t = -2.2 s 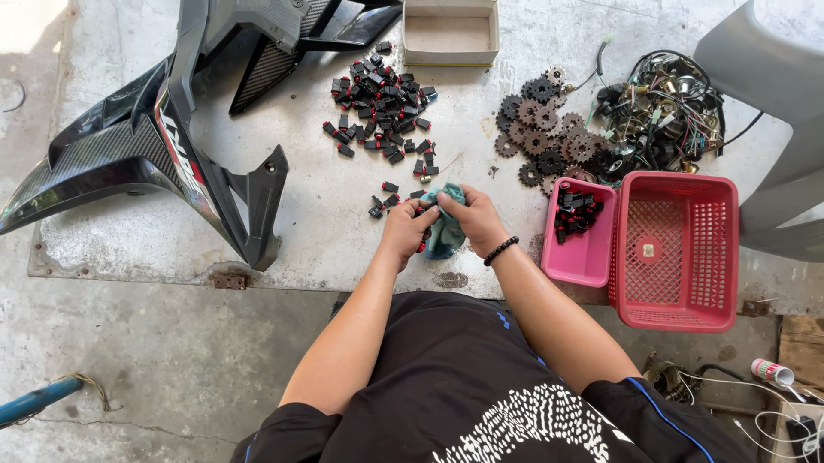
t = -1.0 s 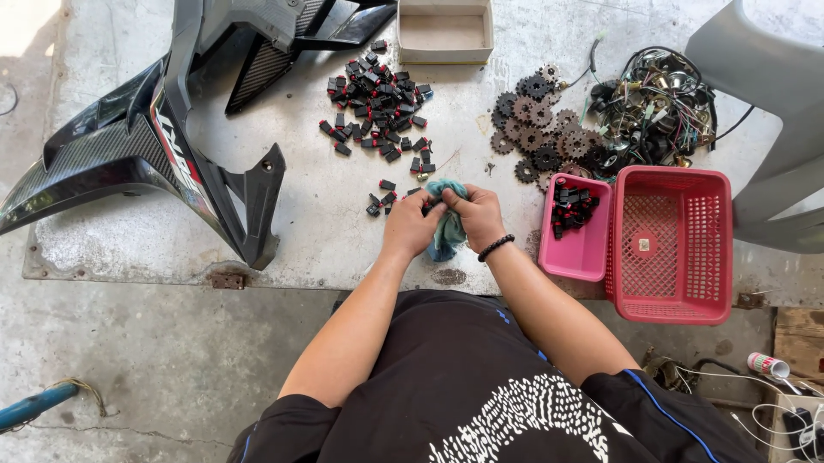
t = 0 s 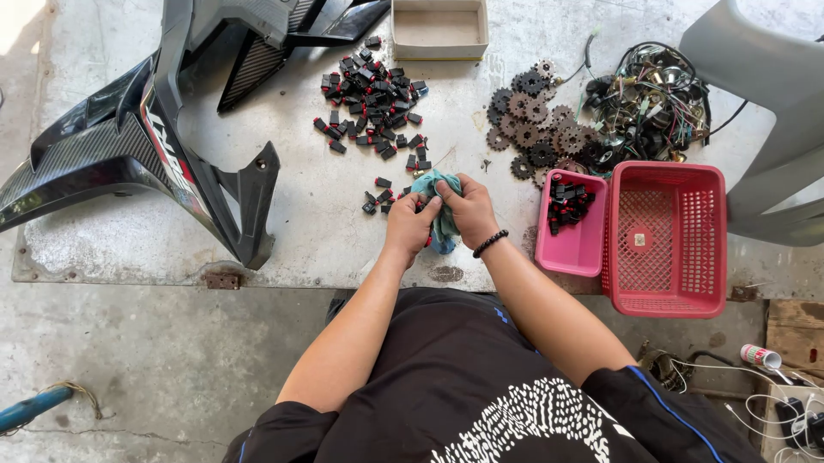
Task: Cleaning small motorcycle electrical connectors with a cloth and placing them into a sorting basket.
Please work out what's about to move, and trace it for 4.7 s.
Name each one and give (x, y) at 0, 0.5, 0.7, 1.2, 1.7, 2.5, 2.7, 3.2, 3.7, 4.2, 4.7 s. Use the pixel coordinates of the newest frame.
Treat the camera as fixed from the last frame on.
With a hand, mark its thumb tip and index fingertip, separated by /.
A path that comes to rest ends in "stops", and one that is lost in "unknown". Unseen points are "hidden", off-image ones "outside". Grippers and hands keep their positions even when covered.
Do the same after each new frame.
teal cleaning cloth: (442, 215) (440, 217) (444, 221) (444, 215) (448, 217) (506, 219) (517, 215) (497, 209) (526, 220) (480, 202) (434, 209)
black and red connector: (424, 203) (427, 203) (429, 202) (432, 202) (434, 183) (523, 185) (541, 187) hidden hidden hidden hidden
black and red connector: hidden hidden hidden hidden hidden hidden hidden hidden (528, 193) (457, 187) (416, 201)
left hand: (437, 200)/(435, 208) (436, 202)/(439, 207) (437, 205)/(438, 213) (451, 204)/(441, 213) (435, 190)/(439, 202) (519, 192)/(514, 204) (539, 191)/(530, 204) (534, 206)/(541, 206) (545, 202)/(539, 191) (459, 192)/(461, 181) (428, 207)/(425, 208)
right hand: (435, 180)/(441, 194) (434, 188)/(435, 193) (434, 191)/(438, 195) (437, 188)/(441, 190) (480, 168)/(457, 195) (533, 191)/(528, 191) (549, 190)/(545, 193) (561, 192)/(553, 195) (557, 194)/(552, 199) (502, 183)/(500, 178) (429, 189)/(428, 190)

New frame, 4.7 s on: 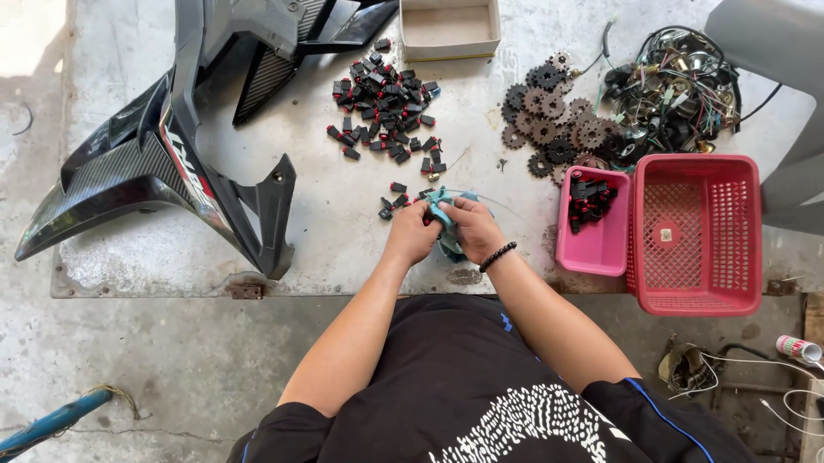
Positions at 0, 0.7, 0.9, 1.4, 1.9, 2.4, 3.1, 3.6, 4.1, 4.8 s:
teal cleaning cloth: (447, 223) (447, 225) (454, 223) (448, 224) (458, 224) (452, 223) (454, 227) (451, 223) (454, 233) (495, 240)
black and red connector: (429, 213) (427, 213) (437, 209) (429, 211) (444, 203) (434, 208) (441, 202) (416, 201) (432, 202) (494, 195)
left hand: (440, 220)/(438, 221) (439, 219)/(439, 220) (436, 219)/(437, 217) (440, 217)/(439, 218) (444, 213)/(444, 214) (444, 211)/(444, 216) (435, 210)/(439, 210) (428, 200)/(429, 201) (443, 201)/(441, 208) (504, 200)/(500, 200)
right hand: (441, 202)/(440, 203) (455, 203)/(441, 203) (465, 190)/(455, 193) (454, 188)/(447, 198) (474, 183)/(469, 196) (447, 200)/(456, 204) (452, 201)/(451, 196) (458, 196)/(461, 191) (451, 200)/(446, 204) (506, 216)/(504, 208)

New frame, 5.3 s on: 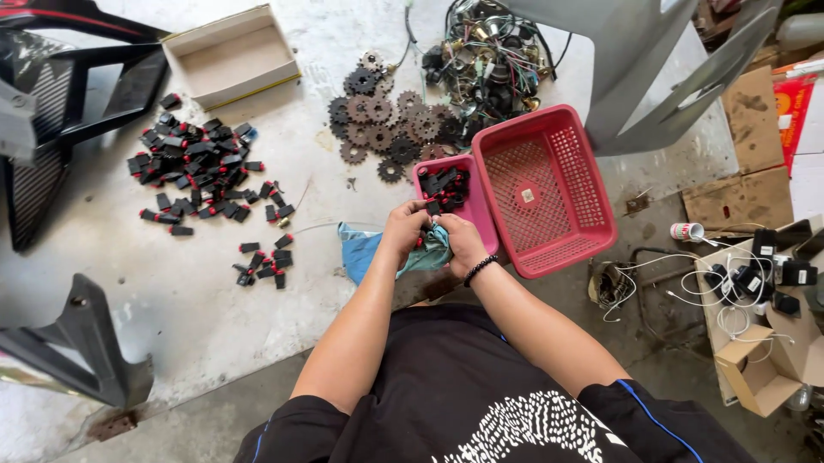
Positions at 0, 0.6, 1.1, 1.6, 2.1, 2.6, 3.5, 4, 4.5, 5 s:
teal cleaning cloth: (399, 253) (422, 252) (355, 270) (310, 295) (320, 285) (325, 267) (318, 289) (315, 291) (318, 284) (321, 287)
black and red connector: hidden (405, 220) (336, 247) (290, 285) (292, 288) (292, 274) (294, 283) (295, 280) (291, 277) (299, 264)
left hand: (429, 221)/(433, 207) (428, 214)/(413, 216) (337, 257)/(330, 238) (307, 280)/(304, 275) (310, 286)/(308, 281) (286, 284)/(291, 277) (308, 284)/(310, 280) (315, 281)/(312, 277) (307, 278)/(307, 273) (300, 273)/(298, 269)
right hand: (436, 216)/(436, 217) (433, 223)/(433, 222) (351, 244)/(357, 246) (305, 273)/(302, 271) (315, 261)/(317, 282) (338, 237)/(328, 249) (308, 268)/(319, 274) (299, 270)/(304, 275) (310, 254)/(313, 254) (312, 251)/(314, 255)

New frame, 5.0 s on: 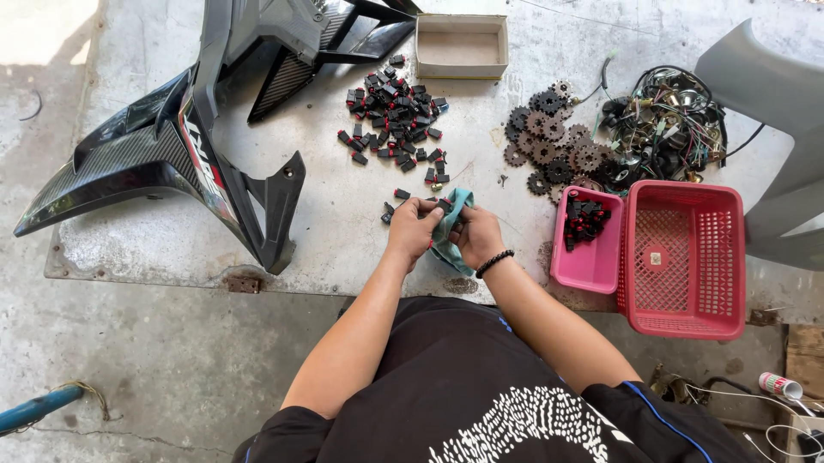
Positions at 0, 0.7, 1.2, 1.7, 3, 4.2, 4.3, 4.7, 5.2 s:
teal cleaning cloth: (449, 233) (450, 225) (459, 230) (453, 225) (486, 242) (530, 243) (513, 236) (477, 225) (454, 239)
black and red connector: (443, 206) (433, 211) (448, 213) (435, 212) (491, 199) hidden hidden hidden hidden
black and red connector: hidden hidden hidden hidden hidden hidden hidden (444, 221) (451, 202)
left hand: (441, 212)/(439, 210) (442, 220)/(441, 216) (453, 220)/(454, 213) (452, 214)/(445, 210) (485, 205)/(481, 205) (521, 210)/(522, 212) (500, 205)/(502, 208) (428, 188)/(435, 190) (442, 201)/(444, 201)
right hand: (458, 200)/(456, 205) (450, 202)/(449, 202) (464, 205)/(457, 203) (456, 206)/(452, 206) (494, 210)/(493, 207) (536, 219)/(535, 222) (514, 222)/(514, 222) (445, 227)/(444, 223) (460, 203)/(457, 202)

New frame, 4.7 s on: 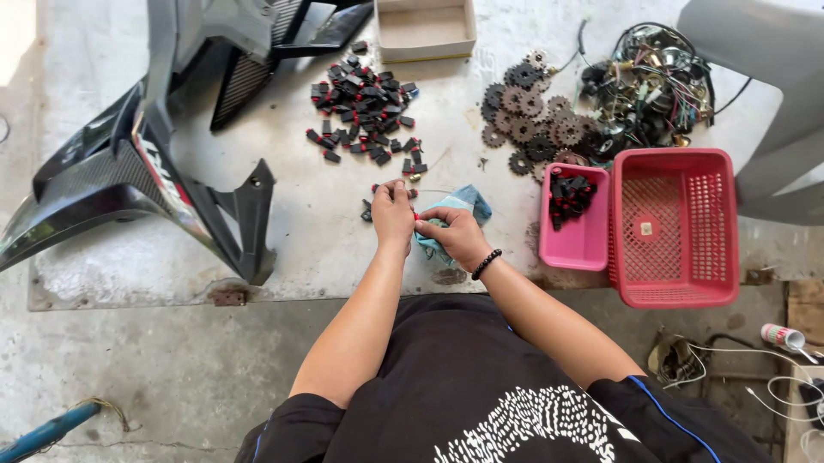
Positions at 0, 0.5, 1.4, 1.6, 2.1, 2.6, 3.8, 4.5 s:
teal cleaning cloth: (451, 219) (428, 235) (428, 224) (429, 225) (428, 228) (432, 230) (424, 214) (436, 224)
black and red connector: (417, 217) (422, 197) (419, 210) (419, 208) (415, 215) (415, 216) (421, 219) (428, 206)
left hand: (398, 184)/(405, 185) (412, 197)/(415, 196) (430, 214)/(429, 210) (428, 212)/(427, 211) (427, 219)/(428, 222) (429, 216)/(429, 221) (434, 216)/(436, 232) (432, 213)/(433, 223)
right hand: (417, 224)/(417, 220) (430, 198)/(427, 196) (429, 202)/(428, 196) (426, 197)/(427, 199) (422, 205)/(426, 203) (426, 205)/(433, 204) (429, 203)/(432, 200) (447, 197)/(446, 209)

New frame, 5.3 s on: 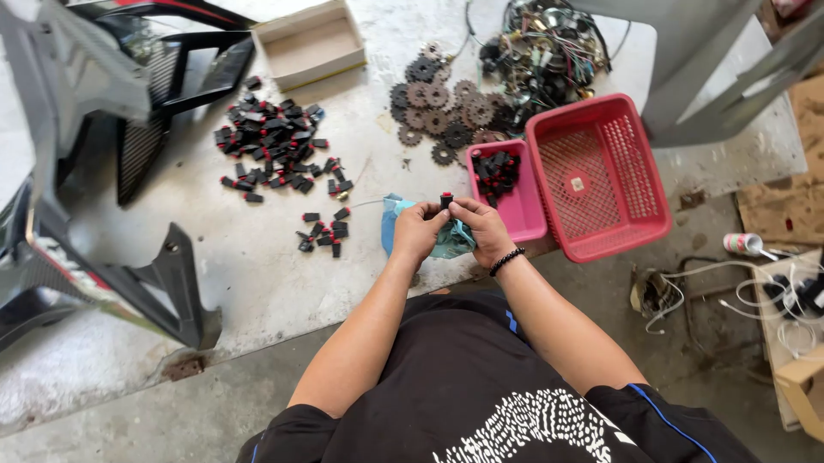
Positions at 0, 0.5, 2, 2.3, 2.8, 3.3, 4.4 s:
teal cleaning cloth: (438, 234) (456, 225) (387, 239) (377, 240) (379, 252) (370, 258) (371, 260)
black and red connector: hidden (462, 202) (369, 239) (361, 242) (350, 240) stops
left hand: (446, 215)/(445, 213) (472, 211)/(466, 199) (365, 232)/(370, 232) (365, 237)/(367, 236) (359, 240)/(362, 242) (350, 242)/(356, 246) (351, 241)/(357, 245)
right hand: (454, 205)/(451, 203) (489, 193)/(487, 197) (388, 207)/(398, 218) (378, 214)/(380, 221) (366, 234)/(364, 231) (355, 242)/(357, 233) (352, 237)/(355, 239)

